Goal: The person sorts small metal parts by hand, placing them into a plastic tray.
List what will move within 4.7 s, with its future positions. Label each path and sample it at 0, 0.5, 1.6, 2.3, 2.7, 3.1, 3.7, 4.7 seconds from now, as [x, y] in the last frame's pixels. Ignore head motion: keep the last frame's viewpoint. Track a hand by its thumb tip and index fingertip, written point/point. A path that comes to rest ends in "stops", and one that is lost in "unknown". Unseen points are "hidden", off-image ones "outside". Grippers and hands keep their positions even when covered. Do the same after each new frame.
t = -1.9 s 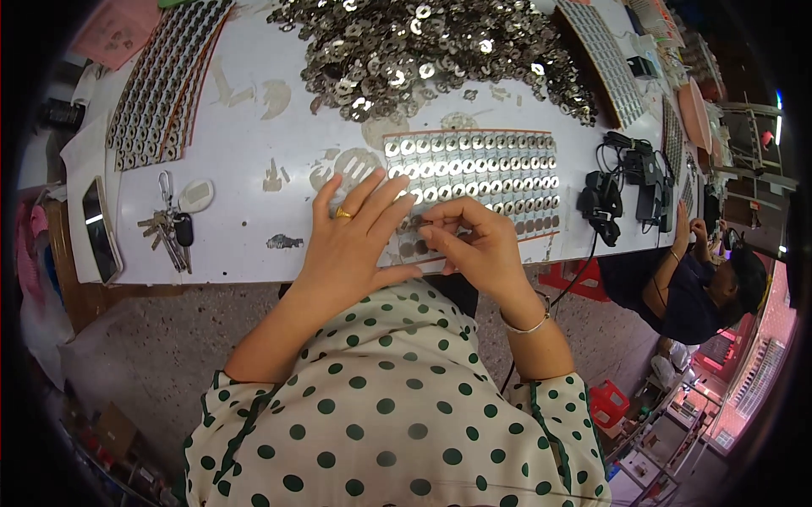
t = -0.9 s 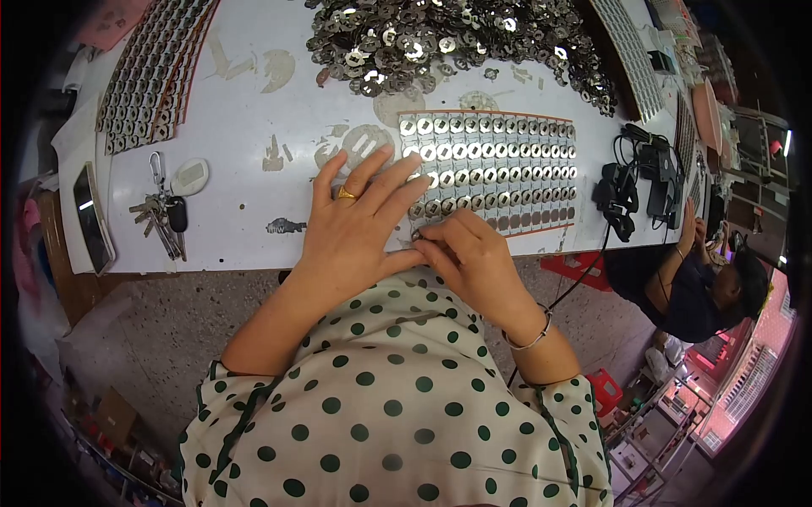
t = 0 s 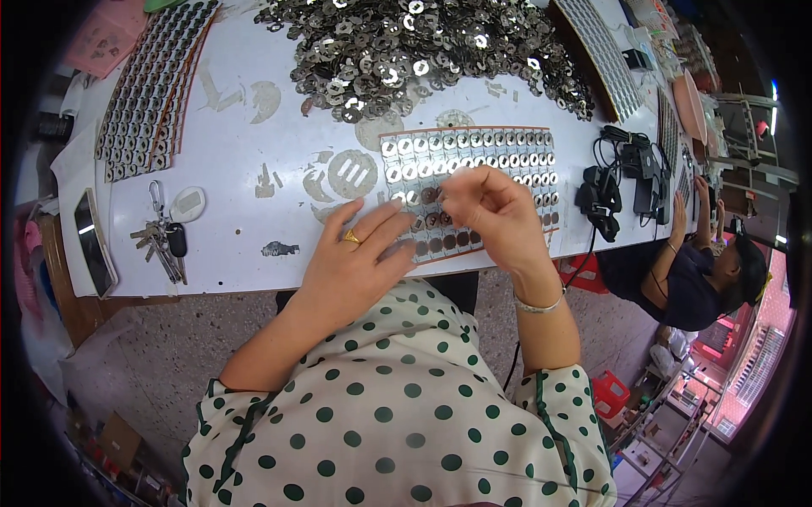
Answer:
slotted metal disc: [443, 198] [416, 252] hidden hidden hidden hidden hidden hidden
slotted metal disc: hidden hidden hidden [459, 137] [473, 197] [435, 246] [437, 244] hidden
left hand: [403, 272]/[406, 249] [400, 283]/[406, 255] [407, 281]/[416, 258] [416, 280]/[418, 250] [411, 273]/[417, 250] [409, 269]/[411, 255] [412, 270]/[412, 256] [425, 278]/[427, 253]
right hand: [449, 203]/[445, 184] [435, 256]/[429, 245] [449, 178]/[445, 163] [459, 144]/[448, 121] [478, 195]/[475, 186] [444, 253]/[444, 241] [442, 254]/[447, 241] [454, 116]/[439, 92]

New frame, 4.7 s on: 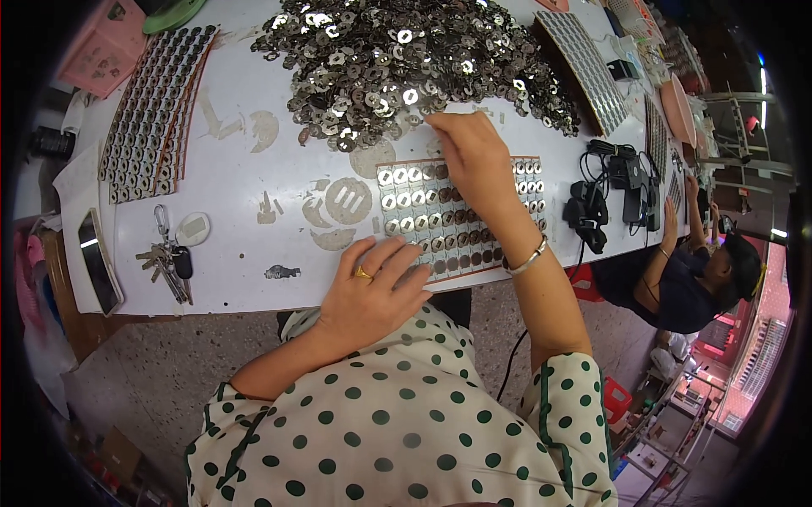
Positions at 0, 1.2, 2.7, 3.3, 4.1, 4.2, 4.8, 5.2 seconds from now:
slotted metal disc: [428, 119] [441, 246] [413, 269] hidden hidden hidden hidden hidden
slotted metal disc: hidden hidden hidden hidden [414, 131] [420, 139] [460, 212] [444, 264]
left hand: [421, 295]/[422, 272] [409, 273]/[407, 257] [406, 284]/[421, 268] [433, 301]/[443, 274] [434, 300]/[444, 281] [433, 300]/[443, 281] [426, 289]/[431, 269] [419, 287]/[426, 273]
right hand: [444, 140]/[430, 118] [455, 248]/[447, 226] [487, 390]/[488, 399] [456, 138]/[427, 104] [425, 142]/[419, 127] [426, 142]/[421, 129] [462, 223]/[463, 207] [459, 269]/[456, 263]

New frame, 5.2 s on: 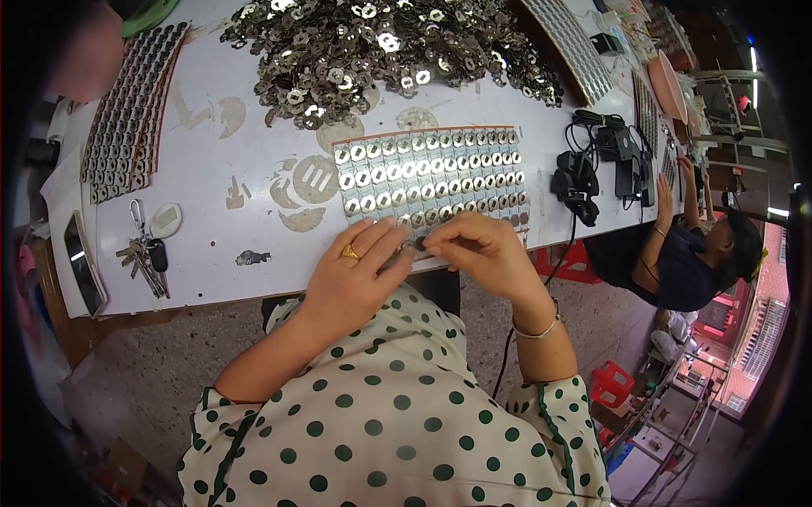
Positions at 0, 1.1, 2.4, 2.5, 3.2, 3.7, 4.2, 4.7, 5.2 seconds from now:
slotted metal disc: hidden hidden [432, 119] [428, 165] [438, 246] [430, 247] [428, 248] hidden hidden
slotted metal disc: hidden hidden [404, 103] [404, 103] [404, 103] [404, 103] [404, 103] [402, 104] [452, 133]
left hand: [397, 270]/[403, 254] [400, 269]/[418, 247] [406, 272]/[420, 246] [401, 248]/[404, 221] [403, 291]/[427, 276] [427, 331]/[457, 296] [406, 272]/[408, 250] [407, 271]/[424, 249] [407, 272]/[419, 252]
right hand: [438, 248]/[435, 242] [443, 137]/[439, 122] [448, 109]/[437, 96] [443, 147]/[429, 132] [443, 251]/[443, 241] [437, 256]/[438, 244] [433, 259]/[438, 247] [415, 126]/[411, 110] [457, 140]/[445, 121]

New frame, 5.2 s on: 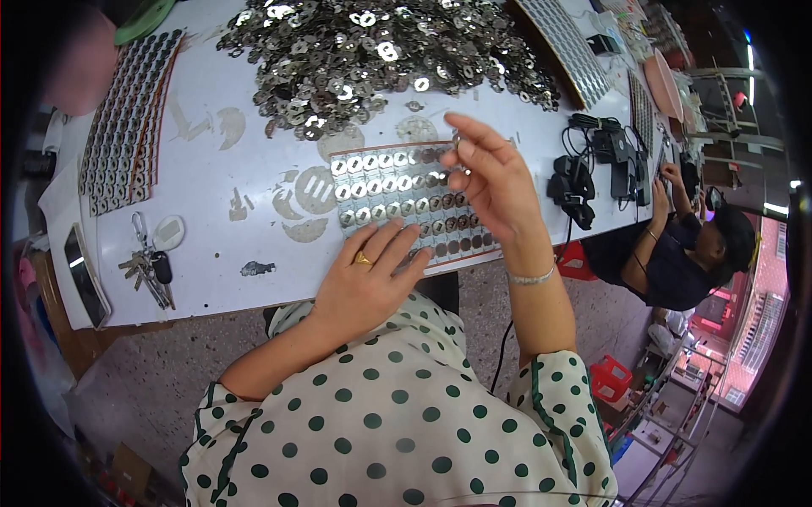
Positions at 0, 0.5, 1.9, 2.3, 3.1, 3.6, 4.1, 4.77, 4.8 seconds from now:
slotted metal disc: [455, 141] [451, 244] hidden hidden hidden hidden hidden hidden hidden
slotted metal disc: hidden hidden [432, 118] [426, 241] [448, 246] [448, 247] hidden hidden hidden
left hand: [410, 276]/[422, 256] [403, 271]/[422, 254] [412, 277]/[433, 249] [416, 245]/[413, 231] [419, 273]/[432, 252] [420, 271]/[432, 253] [423, 271]/[441, 251] [416, 274]/[434, 254] [416, 274]/[434, 254]
right hand: [461, 148]/[449, 129] [457, 241]/[454, 231] [439, 126]/[433, 102] [430, 250]/[423, 216] [455, 251]/[453, 240] [450, 258]/[460, 244] [440, 99]/[433, 78] [403, 127]/[407, 113] [403, 128]/[407, 115]

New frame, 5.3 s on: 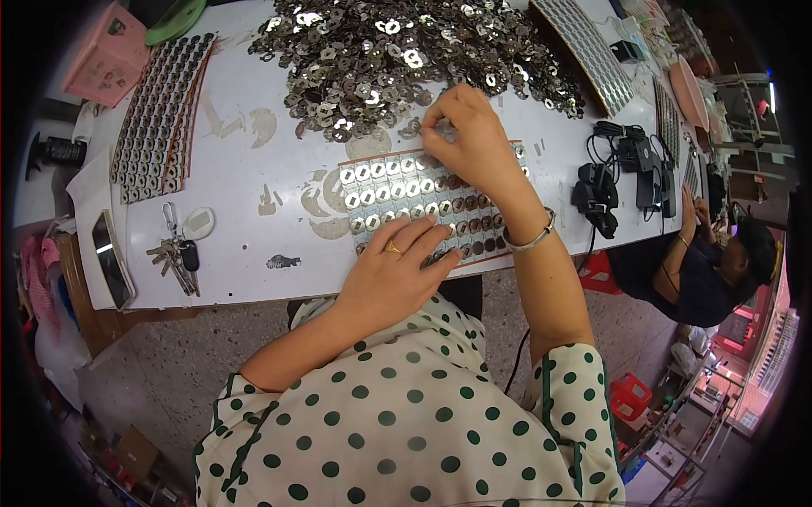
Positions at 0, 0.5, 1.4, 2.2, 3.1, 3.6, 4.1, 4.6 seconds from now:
slotted metal disc: [422, 131] [455, 164] [464, 251] hidden hidden hidden hidden hidden
slotted metal disc: hidden hidden hidden [413, 127] [457, 234] [480, 246] stops
right hand: [427, 137]/[428, 129] [463, 174]/[463, 162] [469, 255]/[474, 243] [436, 141]/[421, 119] [462, 242]/[459, 217] [486, 251]/[489, 236] [478, 251]/[483, 244] [478, 255]/[487, 246]

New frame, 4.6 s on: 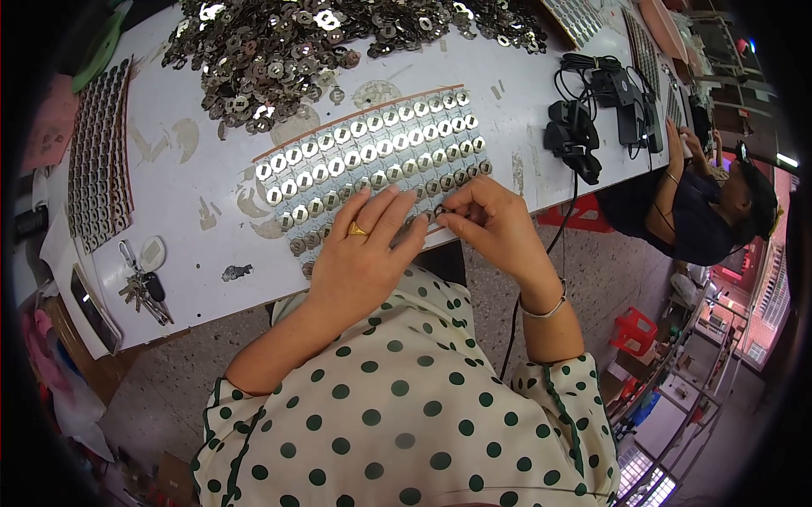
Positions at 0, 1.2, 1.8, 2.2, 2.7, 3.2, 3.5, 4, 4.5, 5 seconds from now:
gridded plastic tray with orange edges: [374, 171] [374, 171] [374, 171] [374, 171] [374, 171] [374, 171] [374, 171] [374, 171] [364, 188] [368, 184]
slotted metal disc: hidden [339, 84] [432, 150] [460, 187] [450, 204] [449, 207] [448, 209] [451, 208] hidden hidden
slotted metal disc: hidden hidden hidden hidden hidden hidden hidden hidden [359, 67] [429, 85]
left hand: [406, 245]/[414, 224] [412, 244]/[434, 216] [408, 245]/[432, 218] [417, 243]/[432, 213] [417, 243]/[436, 214] [420, 240]/[424, 220] [416, 242]/[421, 225] [413, 243]/[435, 216] stops
right hand: [444, 220]/[453, 208] [350, 93]/[340, 77] [444, 151]/[425, 137] [468, 187]/[464, 171] [463, 205]/[460, 195] [459, 211]/[454, 202] [456, 212]/[456, 200] [461, 204]/[464, 190] [369, 73]/[362, 58] [434, 87]/[424, 61]

